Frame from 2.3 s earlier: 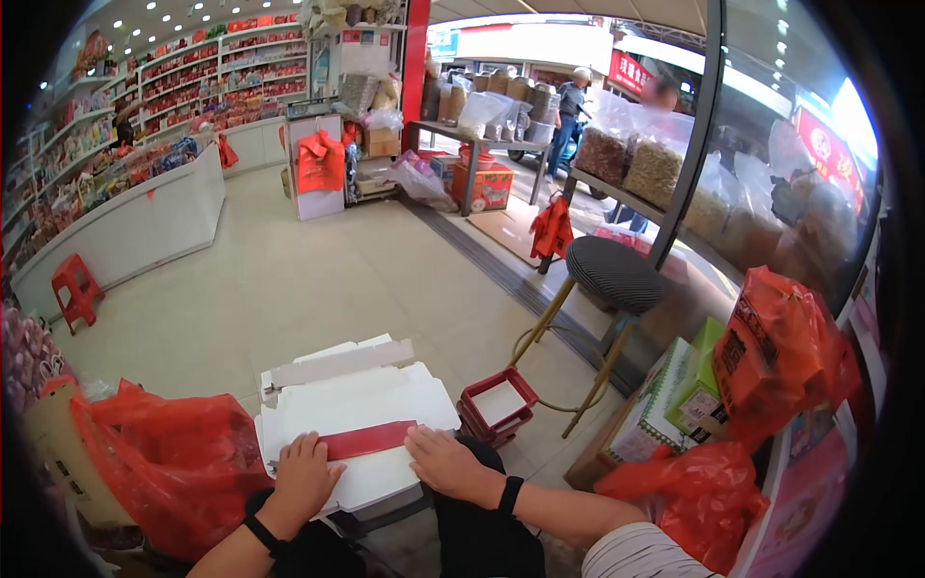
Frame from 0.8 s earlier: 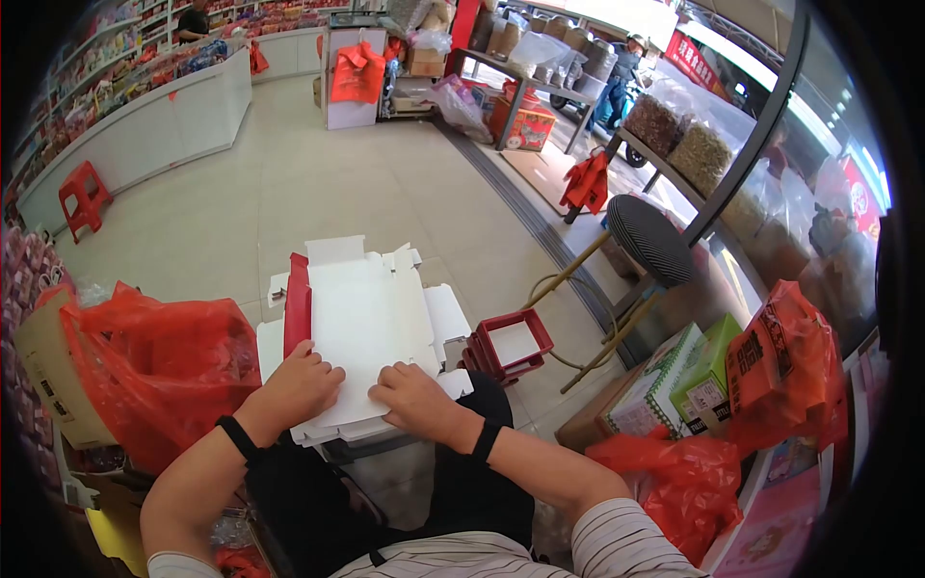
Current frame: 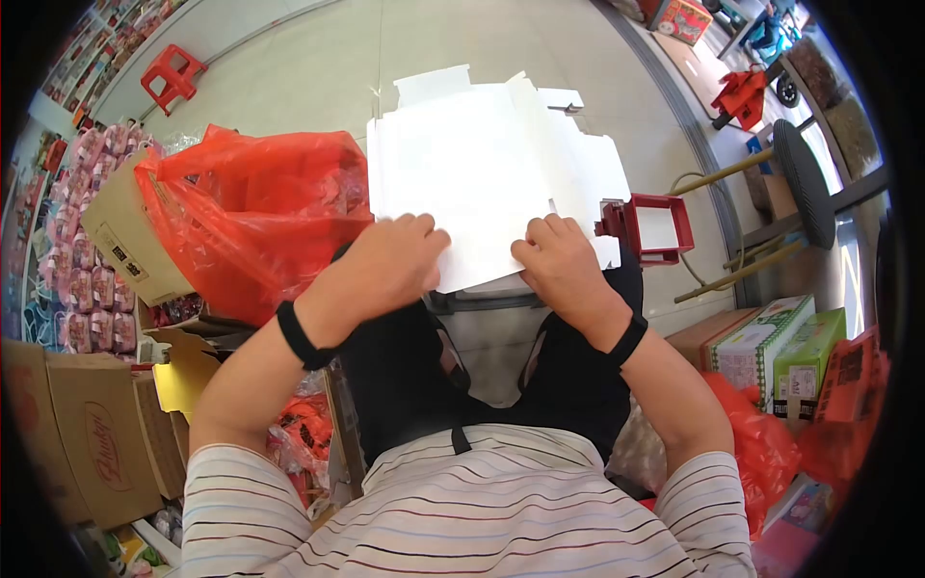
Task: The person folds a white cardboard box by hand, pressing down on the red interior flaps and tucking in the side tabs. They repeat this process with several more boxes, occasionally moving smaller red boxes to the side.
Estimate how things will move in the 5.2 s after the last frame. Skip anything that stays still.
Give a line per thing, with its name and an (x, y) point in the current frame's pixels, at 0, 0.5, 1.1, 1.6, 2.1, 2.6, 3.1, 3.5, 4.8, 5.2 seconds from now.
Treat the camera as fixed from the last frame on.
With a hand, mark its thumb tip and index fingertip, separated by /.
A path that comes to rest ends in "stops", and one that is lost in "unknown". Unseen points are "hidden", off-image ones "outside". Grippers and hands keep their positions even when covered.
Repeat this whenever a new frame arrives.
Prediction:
red and white cardboard box: (465, 181) (490, 154) (491, 147) (489, 147) (488, 147) (490, 149) (490, 133) (501, 141) (520, 144) (515, 140)
left hand: (426, 270)/(432, 249) (478, 221)/(464, 217) (485, 201)/(455, 208) (483, 199)/(455, 202) (483, 201)/(454, 202) (485, 219)/(474, 197) (482, 223)/(477, 203) (477, 225)/(468, 221) (482, 265)/(478, 217) (488, 266)/(483, 219)
right hand: (528, 261)/(526, 258) (538, 217)/(552, 222) (534, 205)/(553, 206) (533, 201)/(551, 199) (532, 201)/(548, 196) (532, 203)/(547, 188) (544, 209)/(537, 197) (537, 218)/(538, 217) (516, 260)/(516, 221) (515, 257)/(517, 224)

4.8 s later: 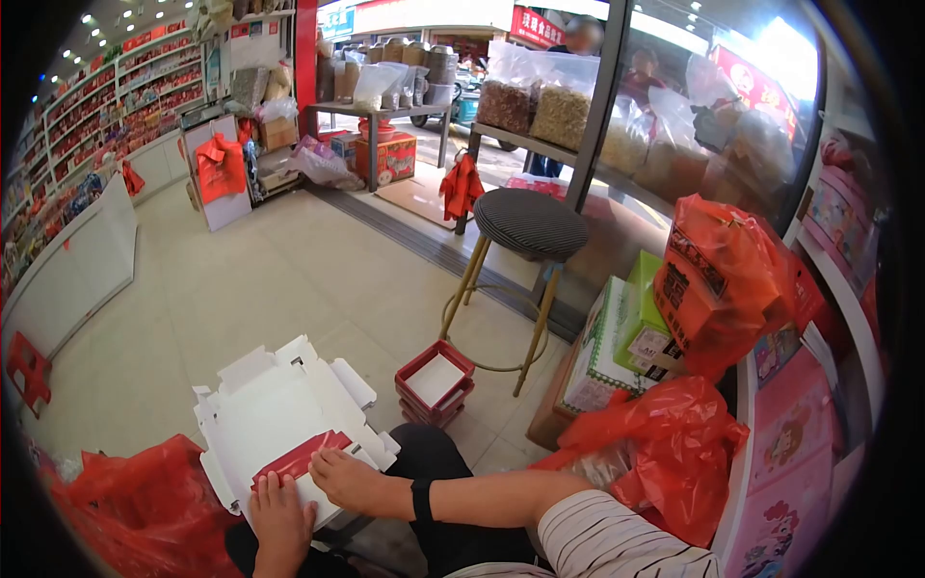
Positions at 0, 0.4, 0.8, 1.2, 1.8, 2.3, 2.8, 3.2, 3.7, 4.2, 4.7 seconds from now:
red and white cardboard box: (277, 413) (273, 412) (270, 415) (269, 417) (273, 415) (284, 434) (287, 443) (288, 451) (288, 457) (290, 462) (289, 467)
left hand: (310, 508)/(285, 479) (315, 506)/(289, 477) (317, 507)/(290, 479) (304, 513)/(277, 488) (287, 485)/(259, 456) (297, 507)/(284, 493) (320, 523)/(295, 497) (322, 538)/(330, 528) (347, 557)/(340, 540) (222, 529)/(212, 518) (263, 514)/(243, 494)
right hand: (329, 492)/(310, 466) (325, 491)/(310, 470) (324, 494)/(304, 469) (331, 485)/(313, 461) (334, 483)/(319, 463) (372, 412)/(368, 389) (359, 415)/(359, 400) (341, 428)/(331, 428) (342, 450)/(347, 428) (340, 451)/(352, 420) (338, 452)/(342, 419)

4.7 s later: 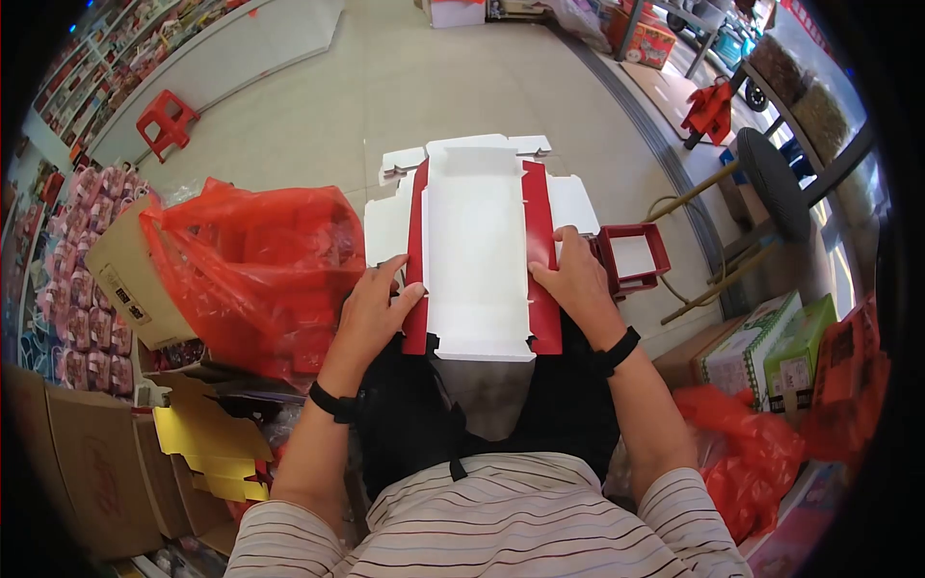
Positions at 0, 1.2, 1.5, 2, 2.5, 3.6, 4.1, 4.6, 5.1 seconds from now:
red and white cardboard box: (477, 253) (486, 296) (483, 297) (483, 277) (471, 268) (491, 250) (494, 230) stops
left hand: (416, 289)/(402, 259) (412, 353)/(435, 299) (415, 354)/(437, 299) (427, 332)/(440, 274) (430, 349)/(438, 288) (470, 299)/(459, 297) (479, 301)/(489, 281) (482, 294)/(484, 291) (451, 299)/(450, 275)
right hand: (536, 265)/(559, 234) (557, 353)/(530, 308) (556, 355)/(530, 307) (550, 324)/(534, 289) (527, 300)/(531, 302) (524, 293)/(531, 296) (524, 298)/(525, 298) (539, 305)/(529, 288) (523, 301)/(532, 293)

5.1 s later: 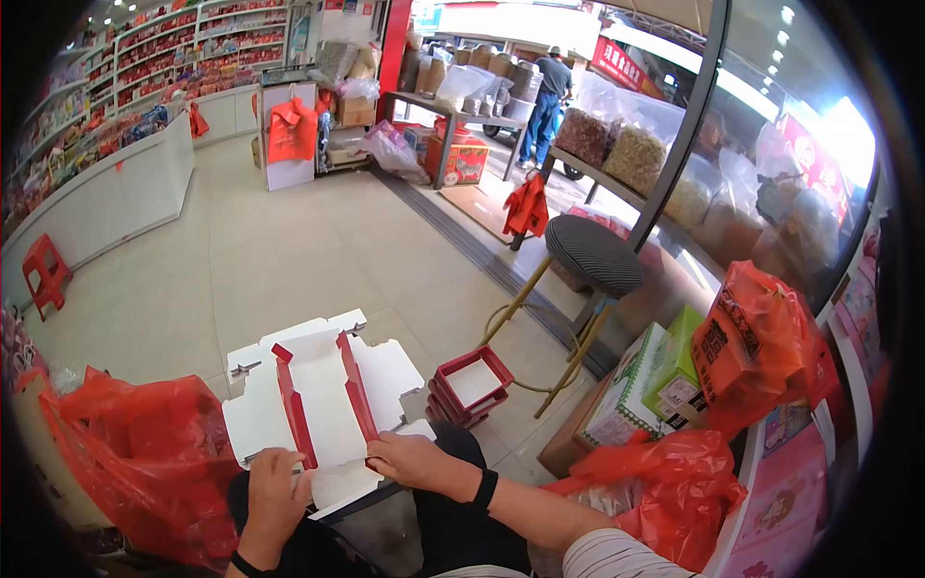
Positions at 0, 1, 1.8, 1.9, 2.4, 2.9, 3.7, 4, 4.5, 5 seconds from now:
left hand: (308, 479)/(299, 462) (303, 496)/(302, 465) (317, 488)/(330, 467) (317, 484)/(331, 464) (321, 473)/(327, 460) (327, 461)/(310, 424) (329, 468)/(330, 457) (332, 471)/(332, 460) (330, 469)/(330, 458) (349, 464)/(328, 438)
right hand: (370, 465)/(376, 456) (367, 463)/(376, 457) (393, 476)/(372, 460) (389, 471)/(370, 457) (370, 463)/(373, 457) (362, 454)/(373, 420) (372, 465)/(375, 451) (371, 466)/(375, 452) (372, 465)/(376, 452) (365, 473)/(373, 459)

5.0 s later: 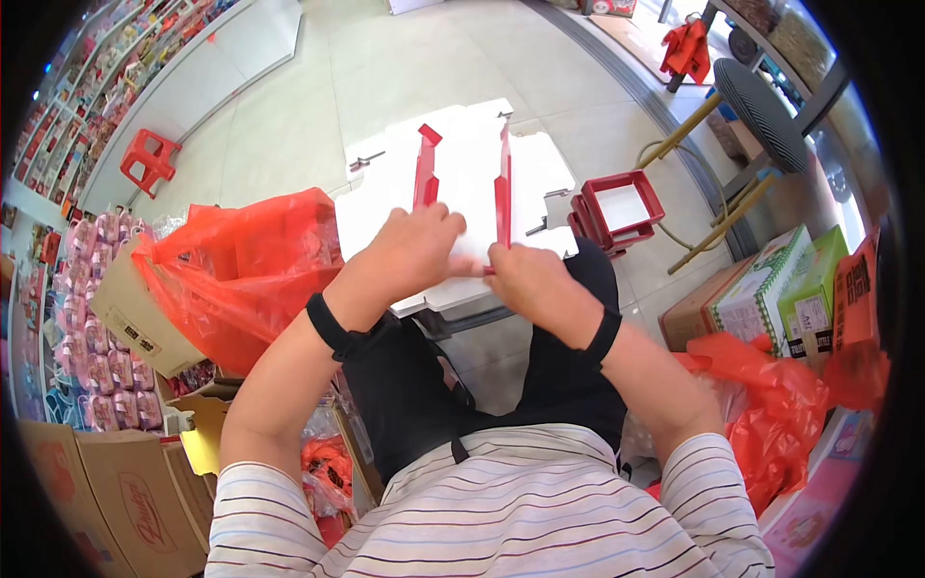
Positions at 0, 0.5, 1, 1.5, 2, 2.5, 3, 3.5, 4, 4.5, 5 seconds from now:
red and white cardboard box: (465, 195) (462, 216) (452, 241) (443, 215) (443, 212) (445, 210) (445, 209) (444, 211) (443, 209) (445, 209) (450, 205)
left hand: (473, 264)/(454, 231) (411, 248)/(426, 240) (415, 303)/(423, 271) (419, 249)/(412, 245) (424, 245)/(421, 242) (437, 238)/(432, 233) (438, 233)/(433, 231) (436, 237)/(430, 235) (438, 231)/(430, 232) (442, 232)/(434, 234) (451, 241)/(448, 232)
right hand: (489, 280)/(502, 265) (511, 275)/(498, 257) (529, 259)/(501, 242) (486, 251)/(495, 248) (489, 227)/(502, 237) (486, 237)/(500, 239) stops

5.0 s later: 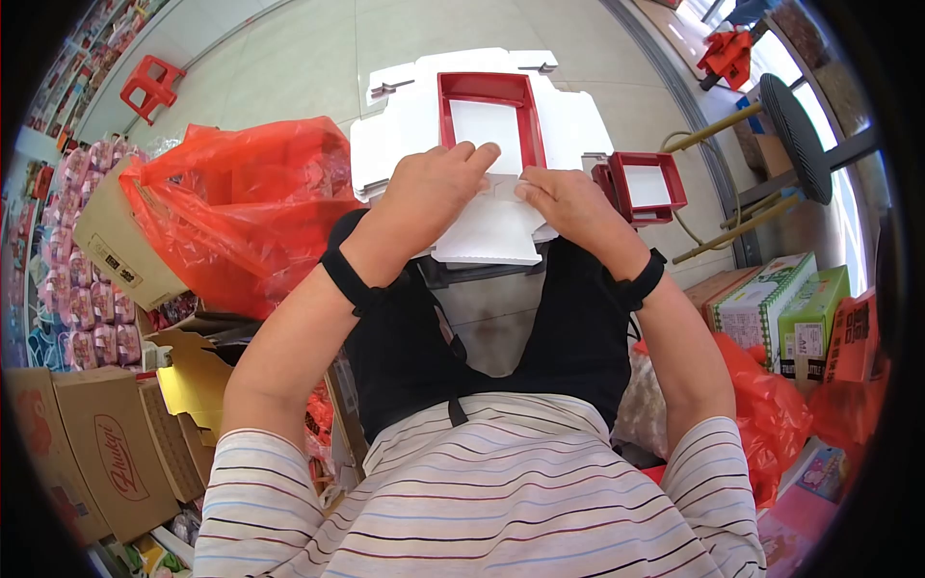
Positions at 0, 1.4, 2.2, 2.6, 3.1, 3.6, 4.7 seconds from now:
left hand: (483, 183)/(482, 173) (420, 239)/(434, 199) (443, 209)/(447, 171) (437, 211)/(465, 156) (449, 197)/(485, 157) (463, 239)/(501, 207) (472, 207)/(465, 171)
right hand: (521, 189)/(527, 194) (528, 179)/(533, 180) (524, 181)/(531, 182) (535, 181)/(532, 181) (535, 181)/(538, 181) (546, 217)/(544, 211) (532, 205)/(549, 201)

